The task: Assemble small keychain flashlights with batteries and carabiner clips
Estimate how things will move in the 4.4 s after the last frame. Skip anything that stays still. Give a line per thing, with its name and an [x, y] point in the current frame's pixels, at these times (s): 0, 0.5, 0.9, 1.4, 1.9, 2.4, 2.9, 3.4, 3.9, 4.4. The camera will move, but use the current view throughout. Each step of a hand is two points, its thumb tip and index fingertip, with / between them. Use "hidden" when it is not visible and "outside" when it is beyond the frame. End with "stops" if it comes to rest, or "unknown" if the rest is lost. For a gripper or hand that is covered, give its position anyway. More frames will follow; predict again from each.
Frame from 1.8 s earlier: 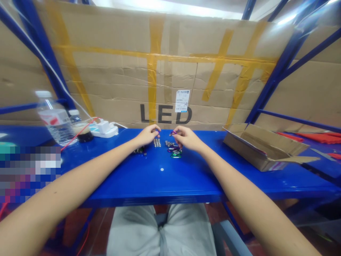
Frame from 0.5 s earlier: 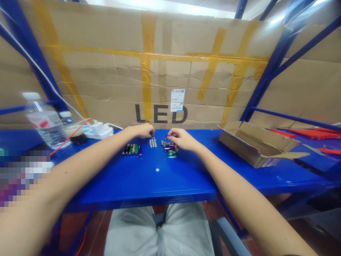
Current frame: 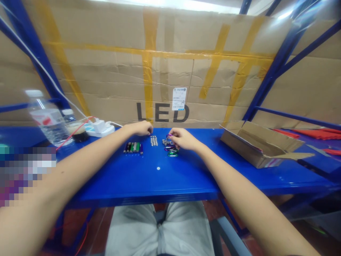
purple carabiner clip: [169, 136] [169, 135] [170, 137] [166, 136] [163, 137] [165, 134] [168, 132] [175, 136] [170, 143] hidden
right hand: [168, 136]/[169, 139] [168, 136]/[170, 138] [168, 136]/[170, 139] [165, 137]/[165, 136] [165, 139]/[160, 141] [165, 136]/[163, 137] [167, 135]/[169, 132] [175, 133]/[175, 135] [171, 145]/[170, 145] [180, 135]/[182, 139]

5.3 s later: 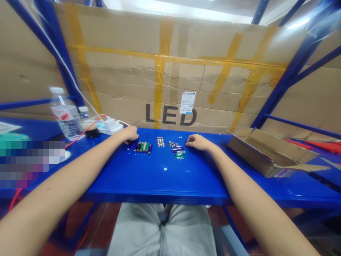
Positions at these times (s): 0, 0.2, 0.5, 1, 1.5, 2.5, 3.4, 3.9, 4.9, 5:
purple mini flashlight: [150, 149] [150, 149] [150, 149] [151, 145] [177, 135] stops
left hand: [139, 138]/[136, 136] [140, 139]/[137, 137] [143, 138]/[139, 138] [151, 154]/[156, 143] [175, 142]/[176, 129] [162, 149]/[163, 152] [153, 142]/[153, 144] [155, 144]/[158, 146] [153, 148]/[156, 148] [152, 149]/[156, 149]
right hand: [187, 144]/[187, 144] [187, 144]/[187, 145] [187, 144]/[187, 145] [186, 144]/[186, 144] [174, 137]/[175, 139] [177, 139]/[177, 138] [177, 139]/[177, 139] stops

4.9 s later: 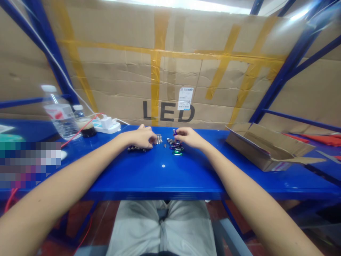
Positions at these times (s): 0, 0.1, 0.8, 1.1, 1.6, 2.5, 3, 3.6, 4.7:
left hand: [151, 145]/[154, 146] [150, 146]/[154, 147] [169, 137]/[172, 136] [171, 139]/[174, 138] [172, 139]/[175, 139] [170, 137]/[171, 135] [171, 138]/[170, 139] [171, 136]/[172, 137] [170, 136]/[171, 135]
right hand: [175, 138]/[175, 138] [174, 138]/[174, 138] [173, 142]/[170, 139] [172, 143]/[170, 140] [172, 142]/[170, 139] [176, 133]/[169, 132] [175, 133]/[174, 128] [175, 134]/[175, 130] [171, 141]/[170, 138]

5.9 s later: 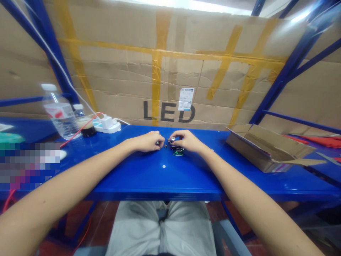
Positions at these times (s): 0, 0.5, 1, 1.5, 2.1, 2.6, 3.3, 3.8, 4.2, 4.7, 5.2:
purple mini flashlight: [173, 139] [172, 140] [172, 139] [173, 139] [173, 134] [173, 148] [172, 146] [172, 145] [172, 146] [172, 143] [173, 142]
left hand: [158, 147]/[160, 149] [158, 149]/[161, 150] [164, 141]/[166, 142] [170, 141]/[173, 141] [156, 143]/[157, 144] [154, 145]/[159, 147] [158, 147]/[159, 148] [163, 141]/[165, 141] [173, 148]/[173, 147] [164, 141]/[167, 142] [165, 146]/[169, 144]
right hand: [174, 144]/[170, 141] [174, 144]/[171, 141] [174, 144]/[171, 141] [174, 144]/[170, 143] [172, 139]/[171, 136] [173, 154]/[169, 151] [173, 154]/[170, 150] [173, 153]/[170, 151] [172, 154]/[171, 151] [174, 149]/[172, 145] [174, 147]/[172, 144]

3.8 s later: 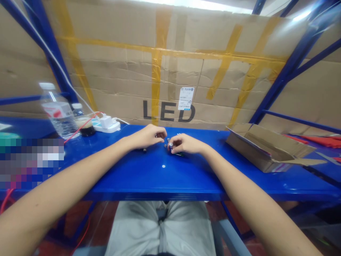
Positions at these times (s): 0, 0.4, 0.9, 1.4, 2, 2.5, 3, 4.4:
purple mini flashlight: [171, 145] [172, 145] [172, 143] [172, 142] [173, 141] [171, 140] [170, 136] [171, 133]
small metal end cap: [165, 146] [165, 146] [165, 146] [165, 146] [164, 145] [168, 139] [168, 134] hidden
left hand: [162, 141]/[165, 141] [172, 148]/[173, 147] [163, 141]/[166, 142] [165, 145]/[168, 143] [164, 145]/[167, 148] [163, 139]/[167, 141] [166, 135]/[169, 134] [168, 132]/[169, 128]
right hand: [172, 153]/[170, 150] [172, 153]/[171, 151] [173, 149]/[171, 145] [174, 147]/[172, 144] [174, 147]/[171, 143] [175, 145]/[170, 142] [176, 140]/[168, 137] [171, 135]/[171, 135]

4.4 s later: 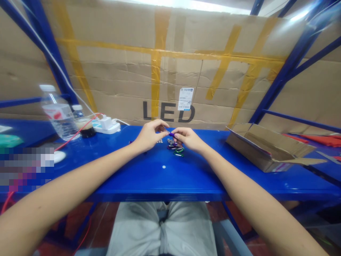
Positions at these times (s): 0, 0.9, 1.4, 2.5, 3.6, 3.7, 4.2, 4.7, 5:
purple mini flashlight: [171, 134] [175, 140] [172, 136] [174, 138] [171, 135] [170, 135] [170, 132] [153, 129] [157, 133]
purple carabiner clip: hidden hidden hidden hidden hidden hidden hidden [177, 145] [178, 138]
left hand: [168, 133]/[169, 128] [168, 137]/[170, 138] [169, 136]/[169, 135] [169, 137]/[172, 138] [167, 132]/[167, 135] [168, 134]/[167, 135] [169, 128]/[168, 128] [157, 123]/[157, 118] [164, 128]/[163, 127]
right hand: [172, 135]/[171, 136] [172, 136]/[175, 141] [172, 135]/[171, 137] [172, 136]/[175, 140] [169, 138]/[169, 137] [169, 138]/[169, 137] [168, 134]/[167, 131] [179, 146]/[177, 145] [179, 137]/[180, 141]

